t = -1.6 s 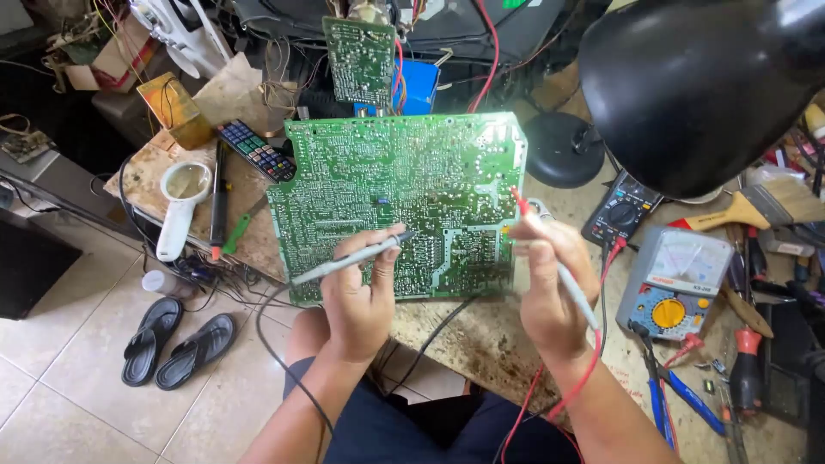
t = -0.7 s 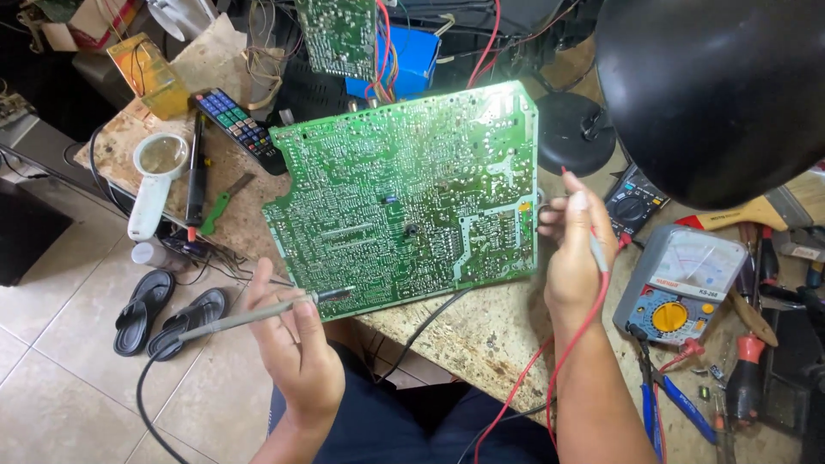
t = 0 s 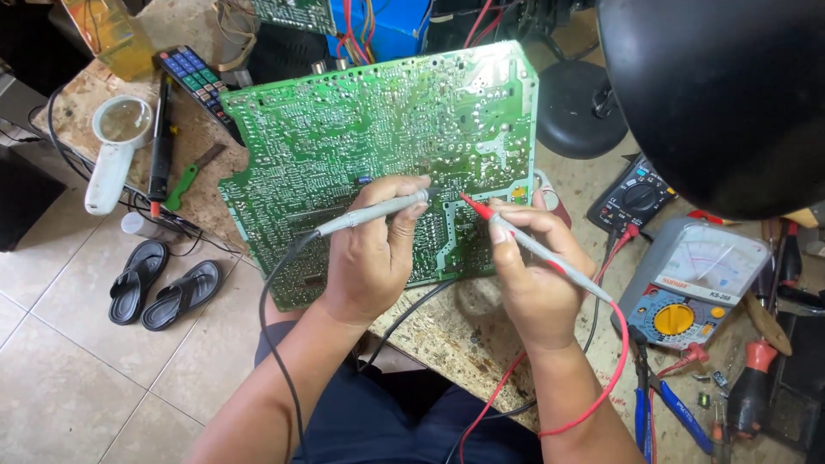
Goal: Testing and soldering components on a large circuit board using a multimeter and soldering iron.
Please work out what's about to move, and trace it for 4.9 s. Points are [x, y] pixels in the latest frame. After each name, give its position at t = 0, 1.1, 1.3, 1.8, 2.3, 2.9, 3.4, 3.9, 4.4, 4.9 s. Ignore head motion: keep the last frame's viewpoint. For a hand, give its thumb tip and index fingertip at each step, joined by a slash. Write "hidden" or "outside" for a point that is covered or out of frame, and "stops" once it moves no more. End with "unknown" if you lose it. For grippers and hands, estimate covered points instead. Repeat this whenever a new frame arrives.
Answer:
grey multimeter probe with black lead: [379, 209] [394, 211] [391, 210] [392, 208] [387, 212] [386, 209] [387, 208] [388, 209] [329, 330] [228, 350]
grey multimeter probe with red tip and lead: [535, 246] [537, 240] [534, 240] [533, 241] [528, 247] [525, 247] [526, 245] [535, 248] [418, 377] [310, 397]
left hand: [421, 203]/[417, 190] [429, 202]/[426, 183] [429, 200]/[424, 184] [427, 201]/[424, 182] [421, 205]/[421, 191] [421, 205]/[424, 191] [421, 204]/[422, 189] [425, 206]/[425, 190] [367, 358]/[403, 338] [262, 361]/[293, 357]
right hand: [491, 224]/[498, 217] [499, 218]/[508, 218] [498, 220]/[506, 214] [495, 219]/[503, 215] [485, 226]/[495, 224] [485, 226]/[492, 222] [485, 225]/[493, 221] [494, 228]/[502, 225] [499, 454]/[436, 393] outside

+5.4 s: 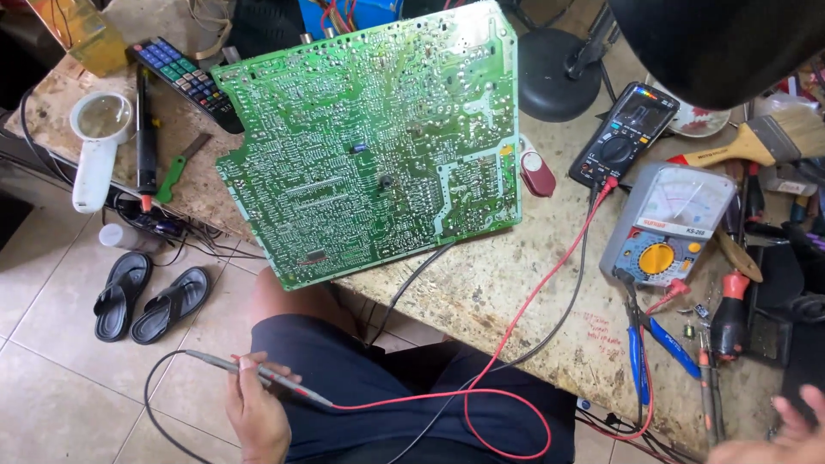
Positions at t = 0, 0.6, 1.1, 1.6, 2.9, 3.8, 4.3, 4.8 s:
grey multimeter probe with black lead: [227, 365] [247, 345] [252, 341] [253, 340] [256, 338] hidden hidden hidden
grey multimeter probe with red tip and lead: [284, 382] [294, 363] [297, 360] [298, 360] [300, 359] hidden hidden [365, 387]
black soldering iron: [692, 290] [534, 250] [533, 244] [532, 244] [531, 242] outside outside outside
left hand: [243, 361]/[266, 356] [260, 344]/[280, 341] [264, 340]/[284, 338] stops

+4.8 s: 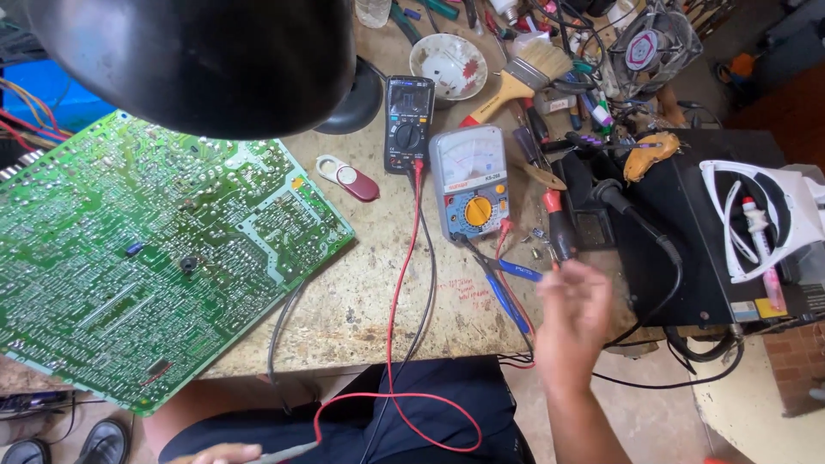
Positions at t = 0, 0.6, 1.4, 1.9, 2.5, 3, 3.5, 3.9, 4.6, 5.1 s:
grey multimeter probe with black lead: hidden [93, 361] [169, 266] [168, 266] [170, 262] [165, 260] [164, 260] [165, 259] [155, 264] [158, 263]
grey multimeter probe with red tip and lead: [277, 455] [342, 198] [326, 212] [315, 227] [314, 226] [312, 227] [312, 225] stops
left hand: outside/[213, 452] [138, 347]/[156, 294] [202, 235]/[189, 227] stops
right hand: [538, 281]/[556, 267] [324, 216]/[325, 168] [279, 211]/[288, 207] [269, 225]/[277, 220] [270, 226]/[275, 220] [269, 226]/[273, 220] [270, 225]/[271, 218] [269, 226]/[270, 219] [265, 226]/[267, 218] [263, 224]/[264, 217]

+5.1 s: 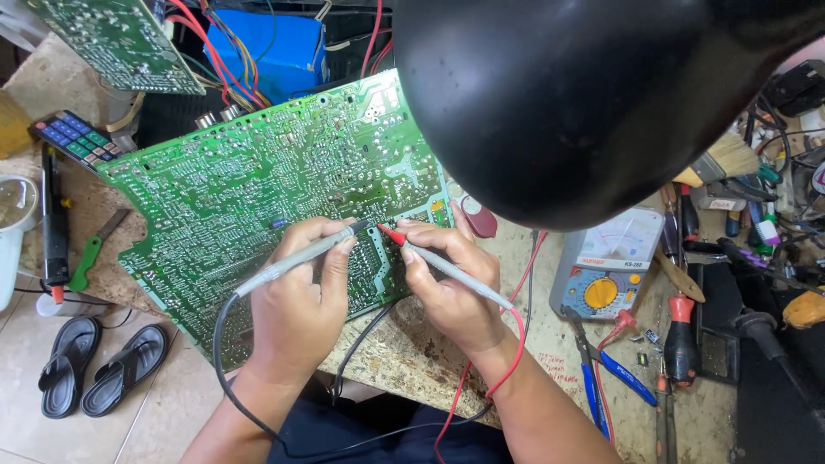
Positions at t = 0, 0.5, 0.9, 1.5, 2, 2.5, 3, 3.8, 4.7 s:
grey multimeter probe with black lead: [299, 258] [301, 257] [274, 302] outside outside [323, 415] [323, 389] stops
grey multimeter probe with red tip and lead: [445, 266] [447, 269] [447, 267] [446, 268] [448, 267] [450, 267] [459, 272] stops
white magnifying glass: [12, 232] [12, 232] [12, 232] [3, 232] outside [347, 298] [347, 273] stops
left hand: [344, 237]/[340, 230] [346, 239]/[341, 232] [308, 264]/[302, 248] outside outside [313, 329]/[294, 360] [313, 308]/[300, 332] [313, 300]/[306, 315] [314, 306]/[304, 325]
right hand: [403, 249]/[406, 243] [406, 249]/[406, 244] [407, 252]/[406, 244] [405, 253]/[409, 247] [408, 254]/[410, 246] [405, 256]/[413, 245] [405, 246]/[422, 250] [408, 249]/[417, 241] [406, 251]/[416, 247]

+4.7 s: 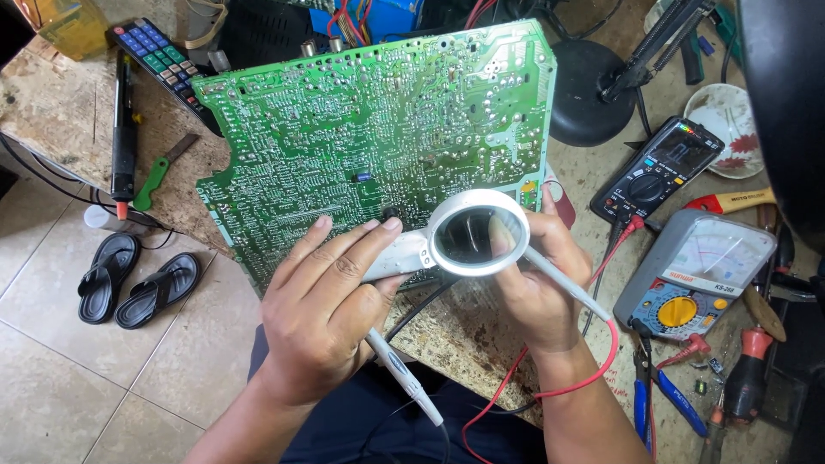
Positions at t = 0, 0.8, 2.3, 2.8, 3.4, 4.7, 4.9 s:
left hand: [400, 278]/[381, 295] [400, 280]/[382, 297] [400, 279]/[381, 298] [396, 283]/[377, 302] [396, 283]/[376, 301] [396, 285]/[371, 308] [397, 286]/[370, 311]

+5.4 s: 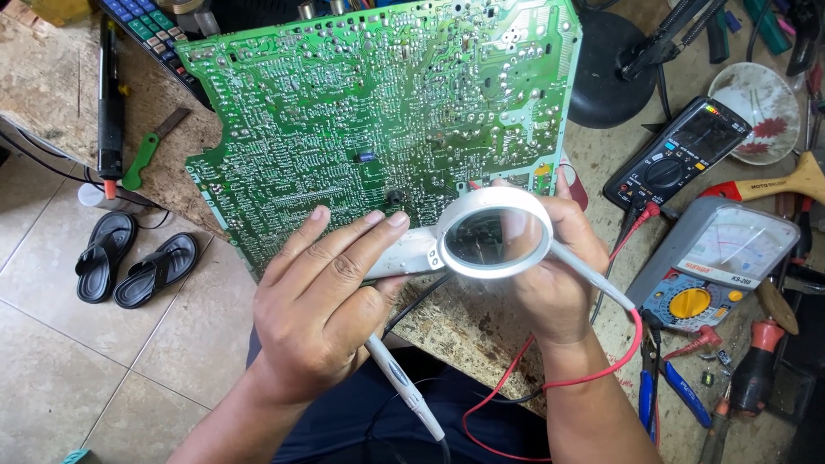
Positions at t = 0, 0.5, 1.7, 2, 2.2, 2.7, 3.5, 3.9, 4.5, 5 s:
grey multimeter probe with black lead: [398, 378] [398, 379] [172, 222] [160, 371] [336, 256] [403, 232] [407, 239] stops
grey multimeter probe with red tip and lead: [562, 253] [561, 252] [553, 246] [554, 244] [554, 242] [548, 241] stops
white magnifying glass: [445, 245] [443, 247] [165, 185] stops
left hand: [404, 279]/[381, 300] [404, 279]/[382, 300] [166, 208]/[135, 226] [181, 309]/[201, 235] [392, 215]/[387, 191] [457, 208]/[450, 186] stops

